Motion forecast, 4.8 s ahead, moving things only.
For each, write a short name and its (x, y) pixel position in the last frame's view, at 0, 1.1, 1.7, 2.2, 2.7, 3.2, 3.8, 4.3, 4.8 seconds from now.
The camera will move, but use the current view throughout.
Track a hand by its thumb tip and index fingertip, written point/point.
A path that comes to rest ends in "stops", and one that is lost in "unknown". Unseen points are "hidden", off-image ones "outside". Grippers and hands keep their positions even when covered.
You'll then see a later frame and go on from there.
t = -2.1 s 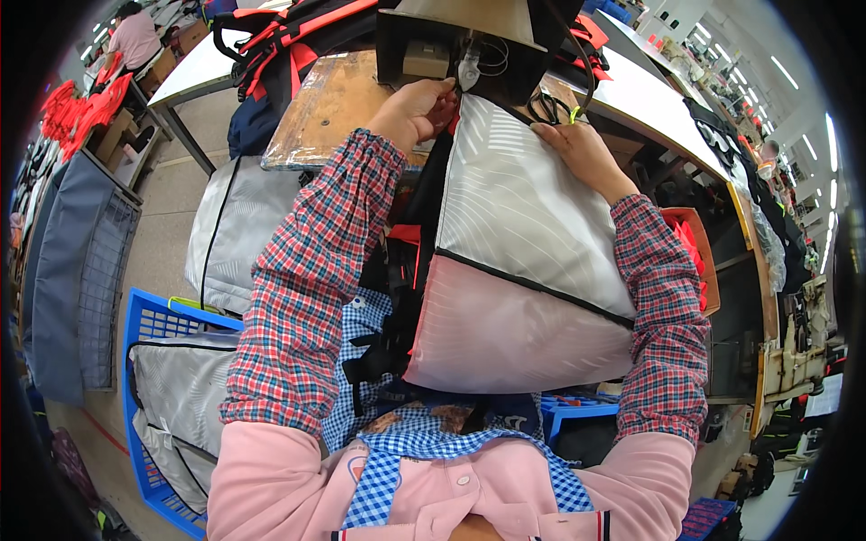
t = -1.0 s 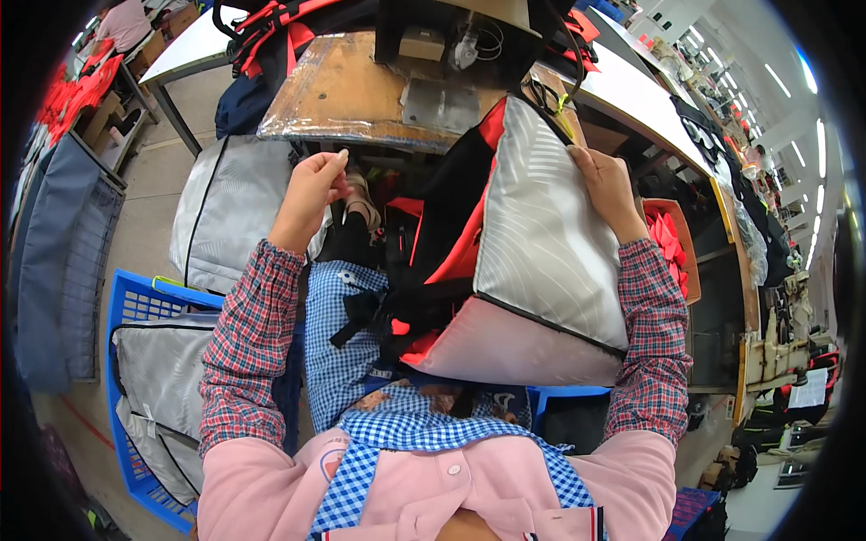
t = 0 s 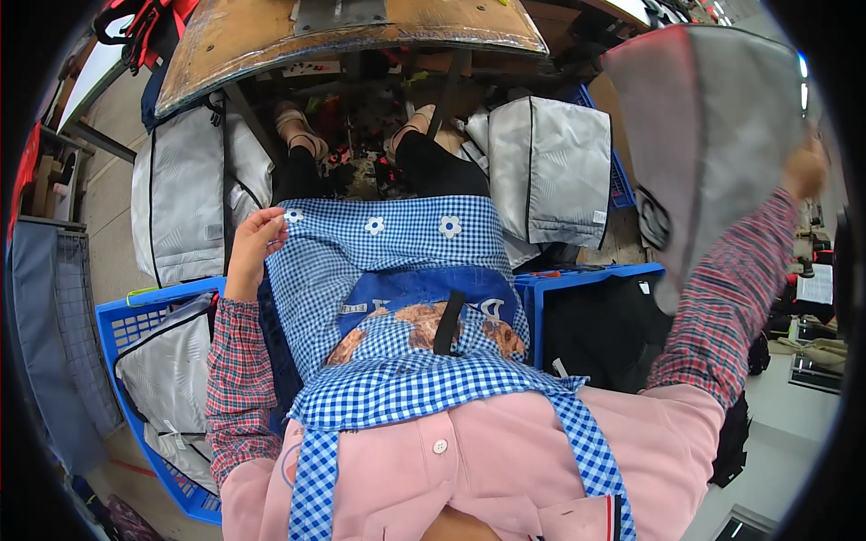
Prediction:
inside-out gray bag with red and black interior: (704, 149) (591, 143) stops
inside-out gray bag with red and black interior: (165, 379) (165, 379) (181, 375) (136, 365) (105, 383) (234, 358) (280, 291) (287, 192) (294, 157)
left hand: (278, 216)/(282, 212) (218, 373)/(215, 371) (216, 419)/(225, 414) (78, 411)/(86, 419) unknown
right hand: (786, 110)/(786, 120) (459, 151)/(466, 148) (464, 148)/(472, 147) (438, 160)/(442, 150) (187, 210)/(177, 163) (291, 186)/(277, 159) (348, 161)/(324, 116) outside outside

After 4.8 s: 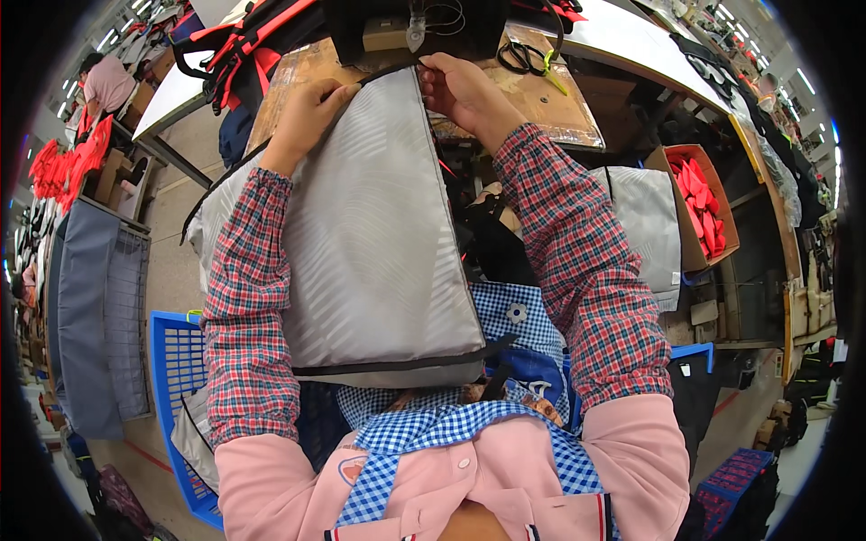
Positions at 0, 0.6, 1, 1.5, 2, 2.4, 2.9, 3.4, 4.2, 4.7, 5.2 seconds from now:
inside-out gray bag with red and black interior: (372, 237) (377, 235) (378, 233) (350, 251) (321, 343) (211, 405) (335, 279) (351, 238) (362, 226) (362, 227) (336, 248)
left hand: (351, 89)/(347, 93) (352, 75)/(349, 74) (352, 75)/(347, 74) (319, 104)/(312, 113) (212, 386)/(212, 342) unknown
right hand: (422, 60)/(424, 71) (422, 49)/(420, 54) (423, 47)/(421, 50) (461, 141)/(466, 96) (291, 289)/(275, 270) (73, 385)/(81, 302) (402, 199)/(404, 186) (419, 64)/(420, 81) (429, 46)/(426, 53) (431, 46)/(427, 54) (464, 112)/(466, 124)

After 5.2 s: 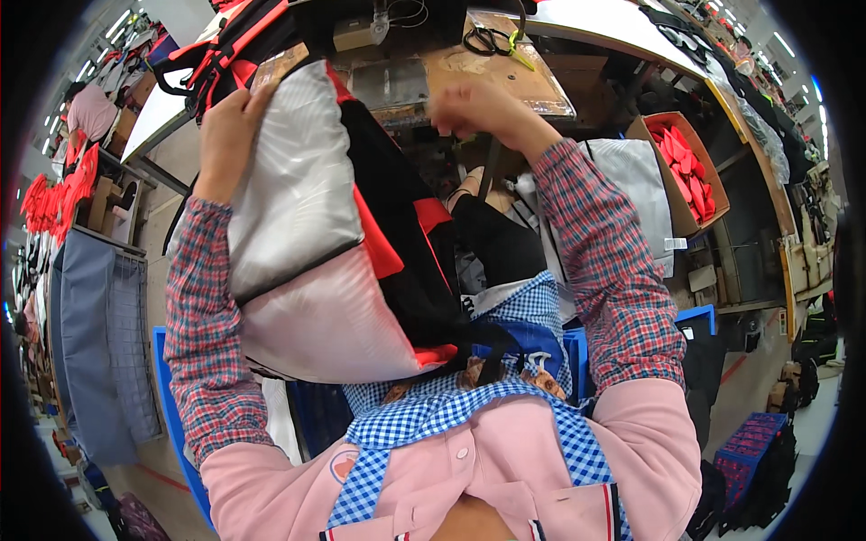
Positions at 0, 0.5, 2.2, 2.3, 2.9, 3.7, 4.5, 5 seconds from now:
inside-out gray bag with red and black interior: (325, 237) (315, 339) (473, 284) (472, 281) (451, 214) (443, 197) (495, 285) (601, 286)
right hand: (431, 93)/(435, 104) (457, 154)/(419, 96) (437, 150)/(471, 158) (437, 147)/(471, 154) (424, 69)/(453, 76) (427, 54)/(451, 59) (430, 157)/(453, 156) (593, 397)/(617, 329)

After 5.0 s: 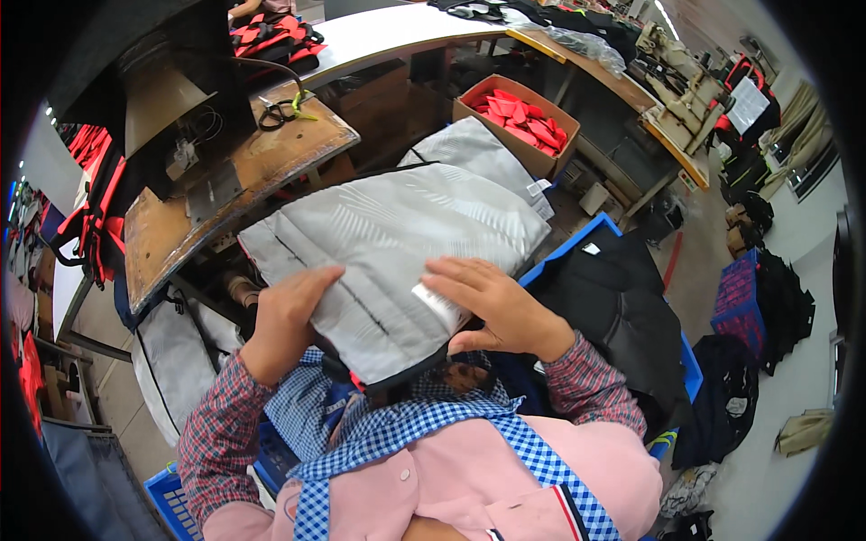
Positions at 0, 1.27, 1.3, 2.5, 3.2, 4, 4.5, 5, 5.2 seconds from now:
inside-out gray bag with red and black interior: (392, 257) (313, 268) (311, 269) (329, 249) (327, 240) (330, 238) (329, 242) (352, 239) (397, 222)
left hand: (320, 306)/(339, 269) (197, 283)/(203, 263) (181, 273)/(190, 253) (191, 174)/(196, 178) (191, 168)/(197, 169) (159, 180)/(165, 183) (146, 245)/(151, 250) (247, 340)/(245, 333) (355, 361)/(357, 334)
right hand: (446, 350)/(432, 282) (218, 187)/(232, 173) (214, 190)/(230, 178) (231, 153)/(240, 146) (231, 145)/(243, 140) (238, 133)/(245, 128) (235, 134)/(243, 129) (301, 82)/(303, 81) (415, 23)/(415, 21)

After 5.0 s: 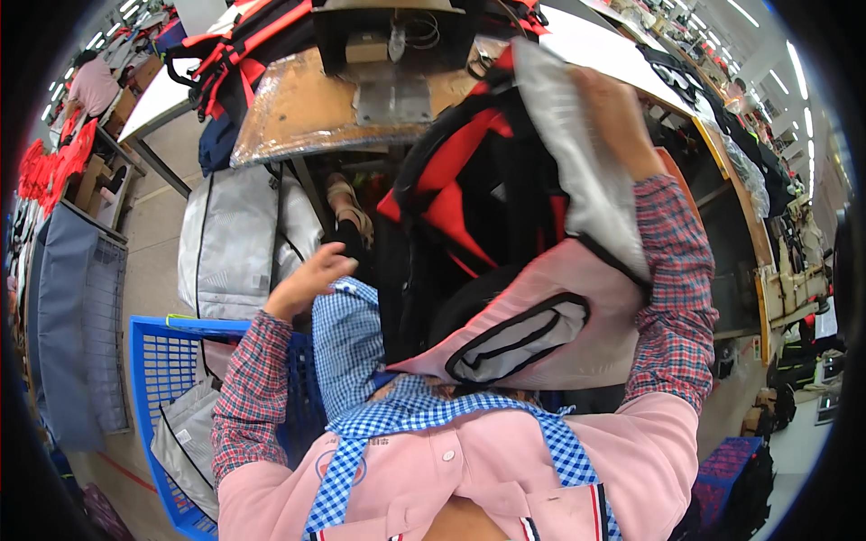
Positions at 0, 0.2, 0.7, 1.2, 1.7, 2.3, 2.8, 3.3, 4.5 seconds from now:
inside-out gray bag with red and black interior: (514, 237) (558, 246) (705, 157) (546, 191) (546, 191) (515, 204) (518, 179) (616, 155) (617, 188)
left hand: (348, 265)/(344, 252) (447, 347)/(458, 321) (551, 153)/(557, 154) (343, 328)/(329, 299) (309, 298)/(303, 297) (340, 313)/(324, 295) (346, 315)/(330, 292) (346, 312)/(332, 287) (330, 300)/(323, 300)
right hand: (578, 73)/(569, 69) (698, 108)/(691, 100) (818, 208)/(825, 209) (520, 263)/(531, 248) (499, 257)/(510, 259) (537, 221)/(551, 219) (542, 190)/(546, 191) (721, 118)/(721, 123) (505, 269)/(522, 257)

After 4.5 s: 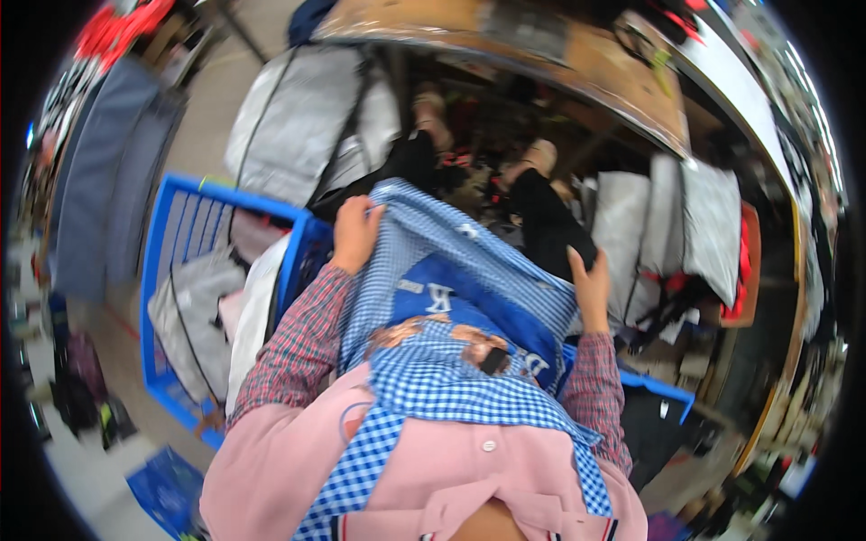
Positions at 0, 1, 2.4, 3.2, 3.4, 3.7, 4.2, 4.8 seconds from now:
inside-out gray bag with red and black interior: (260, 318) (247, 351) (199, 253) (425, 175) (437, 147) (445, 136) (447, 128) (447, 125)
left hand: (379, 209)/(371, 206) (277, 308)/(272, 301) unknown
right hand: (573, 252)/(593, 246) (570, 220)/(574, 212) (186, 250)/(179, 63) (567, 25)/(539, 30) (563, 6)/(547, 16) outside/(544, 4) outside outside

